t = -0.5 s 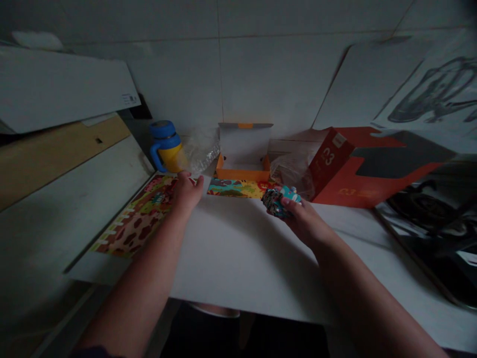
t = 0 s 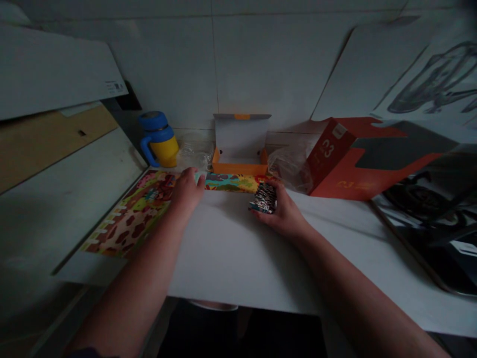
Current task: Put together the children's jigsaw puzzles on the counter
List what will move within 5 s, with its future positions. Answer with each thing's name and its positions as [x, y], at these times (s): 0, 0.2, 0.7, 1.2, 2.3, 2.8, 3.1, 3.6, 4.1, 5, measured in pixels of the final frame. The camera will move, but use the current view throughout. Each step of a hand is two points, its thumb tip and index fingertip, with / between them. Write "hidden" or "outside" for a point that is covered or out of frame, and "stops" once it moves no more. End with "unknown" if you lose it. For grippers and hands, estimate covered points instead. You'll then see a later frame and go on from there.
stack of puzzle pieces: [265, 198] [262, 202] [255, 208] [253, 208] [250, 205] [251, 210] [247, 208] [253, 205] [245, 205] [251, 209]
left hand: [203, 176]/[200, 173] [213, 177]/[210, 183] [252, 235]/[255, 191] [252, 230]/[255, 193] [264, 236]/[260, 192] [243, 194]/[263, 198] [236, 187]/[258, 200] [224, 177]/[246, 181] [228, 180]/[249, 184] [255, 199]/[255, 188]
right hand: [254, 214]/[266, 184] [253, 217]/[262, 187] [248, 231]/[253, 193] [248, 230]/[252, 193] [251, 208]/[243, 205] [247, 211]/[242, 214] [242, 210]/[234, 200] [245, 203]/[250, 190] [231, 217]/[246, 184] [237, 227]/[246, 191]

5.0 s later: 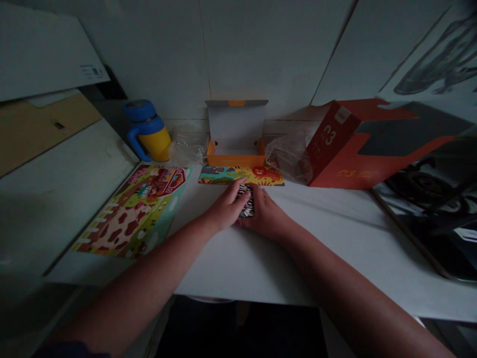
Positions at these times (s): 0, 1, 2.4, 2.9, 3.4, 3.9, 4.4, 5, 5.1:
stack of puzzle pieces: [247, 202] [245, 203] [253, 194] [253, 192] [253, 193] [246, 190] [235, 183] stops
turquoise and white puzzle piece: hidden hidden hidden hidden hidden [257, 183] [267, 193] [274, 198] [278, 199]
left hand: [251, 192]/[251, 180] [249, 188]/[253, 179] [261, 211]/[256, 183] [256, 196]/[253, 179] [258, 195]/[258, 184] [251, 188]/[251, 179] [239, 181]/[239, 171] stops
right hand: [233, 221]/[242, 184] [233, 221]/[238, 188] [253, 181]/[240, 186] unknown

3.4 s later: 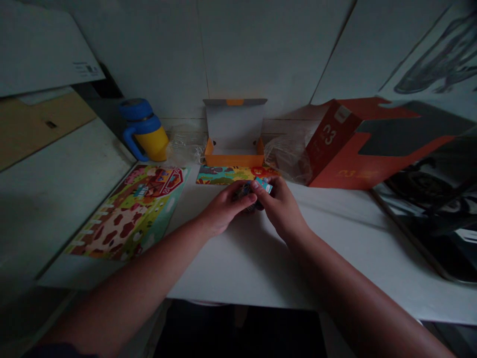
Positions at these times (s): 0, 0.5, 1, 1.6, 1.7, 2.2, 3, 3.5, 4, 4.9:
stack of puzzle pieces: [251, 194] [244, 191] [233, 183] [233, 183] [233, 183] [234, 183] [229, 179] [234, 184] [239, 192] [233, 183]
turquoise and white puzzle piece: hidden [255, 184] [266, 194] [273, 199] [277, 199] [282, 199] hidden hidden hidden hidden
orange and maroon puzzle piece: hidden hidden hidden hidden hidden [242, 175] [252, 198] [237, 212] stops
dark blue and teal puzzle piece: hidden hidden hidden hidden hidden hidden hidden [235, 178] [245, 187] [259, 189]
left hand: [256, 196]/[256, 185] [249, 189]/[249, 180] [237, 181]/[237, 171] [237, 181]/[237, 170] [237, 181]/[237, 170] [237, 182]/[238, 170] [231, 176]/[232, 172] [239, 184]/[237, 175] [246, 195]/[243, 181] [234, 179]/[233, 174]
right hand: [253, 184]/[258, 183] [258, 180]/[257, 190] [264, 187]/[270, 188] [274, 195]/[276, 196] [279, 195]/[280, 196] [281, 189]/[283, 189] [251, 195]/[258, 192] [255, 184]/[256, 187] [252, 187]/[257, 189] [260, 189]/[264, 185]

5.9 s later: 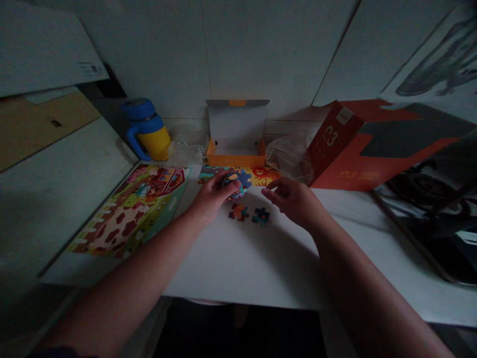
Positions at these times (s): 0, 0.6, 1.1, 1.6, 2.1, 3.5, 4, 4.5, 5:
stack of puzzle pieces: [238, 184] [243, 191] [230, 179] [227, 179] [227, 179] [228, 182] [235, 187] [234, 186] [229, 180]
orange and maroon puzzle piece: [238, 212] [238, 212] [238, 212] [235, 216] [235, 231] stops
blue puzzle piece with orange edge: [244, 179] [253, 189] [257, 186] [236, 209] [235, 213] [246, 199] stops
navy and orange patterned puzzle piece: hidden hidden hidden hidden hidden hidden hidden [258, 180] [237, 206]
left hand: [240, 182]/[236, 173] [250, 195]/[249, 181] [233, 175]/[231, 172] [229, 172]/[228, 173] [229, 172]/[227, 173] [232, 174]/[230, 173] [242, 183]/[239, 177] [240, 182]/[235, 176] [230, 172]/[226, 175]
right hand: [262, 192]/[267, 194] [256, 189]/[263, 192] [261, 182]/[263, 187] [240, 208]/[237, 205] [240, 208]/[240, 206] [253, 194]/[254, 196] [257, 184]/[257, 185] [261, 180]/[264, 183] [242, 207]/[245, 206]

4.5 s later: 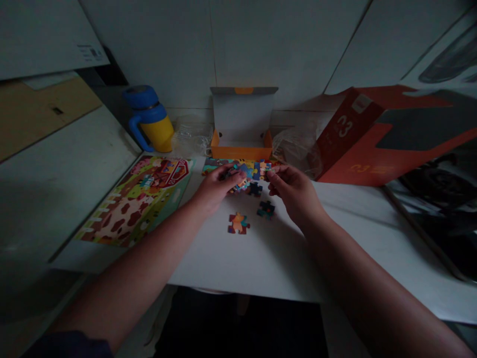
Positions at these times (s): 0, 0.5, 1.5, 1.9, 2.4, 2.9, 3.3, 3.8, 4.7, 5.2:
stack of puzzle pieces: [239, 178] [233, 171] [238, 179] [228, 170] [229, 170] [229, 171] [229, 171] [230, 171] [230, 173] [241, 179]
orange and maroon puzzle piece: [238, 224] [238, 224] [238, 224] [238, 224] [238, 234] stops
blue puzzle piece with orange edge: [254, 189] [254, 189] [254, 189] [254, 189] [254, 189] [254, 189] [254, 189] [254, 189] [258, 185] [271, 186]
navy and orange patterned puzzle piece: [265, 171] [241, 199] [238, 200] [238, 200] [238, 200] [238, 200] [238, 200] [238, 200] [242, 196] [263, 196]
dark purple and blue puzzle piece: hidden hidden [261, 172] [243, 196] [234, 215] [238, 216] stops
left hand: [245, 173]/[240, 168] [236, 163]/[231, 166] [244, 174]/[241, 167] [228, 159]/[225, 159] [230, 161]/[229, 161] [231, 161]/[229, 161] [231, 161]/[229, 162] [231, 161]/[229, 162] [231, 162]/[229, 162] [245, 173]/[242, 169]
right hand: [267, 172]/[270, 176] [247, 200]/[250, 199] [262, 175]/[267, 181] [246, 199]/[250, 195] [245, 221]/[243, 213] [248, 219]/[240, 213] [250, 220]/[242, 213] [241, 231]/[234, 233] [251, 207]/[232, 204] [261, 182]/[259, 175]

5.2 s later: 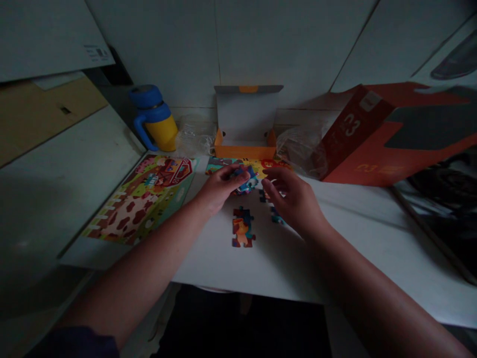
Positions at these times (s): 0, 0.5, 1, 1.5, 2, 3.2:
stack of puzzle pieces: [245, 178] [239, 174] [236, 173] [231, 167] stops
blue puzzle piece with orange edge: [275, 185] [285, 186] [287, 183] [236, 197] stops
left hand: [249, 173]/[246, 168] [243, 165]/[239, 164] [240, 162]/[237, 162] [232, 156]/[229, 158] [229, 154]/[228, 155] [228, 153]/[228, 155]
right hand: [265, 181]/[263, 174] [283, 193]/[285, 184] [287, 186]/[292, 183] [245, 199]/[244, 195] [247, 196]/[243, 194] [245, 197]/[243, 186]

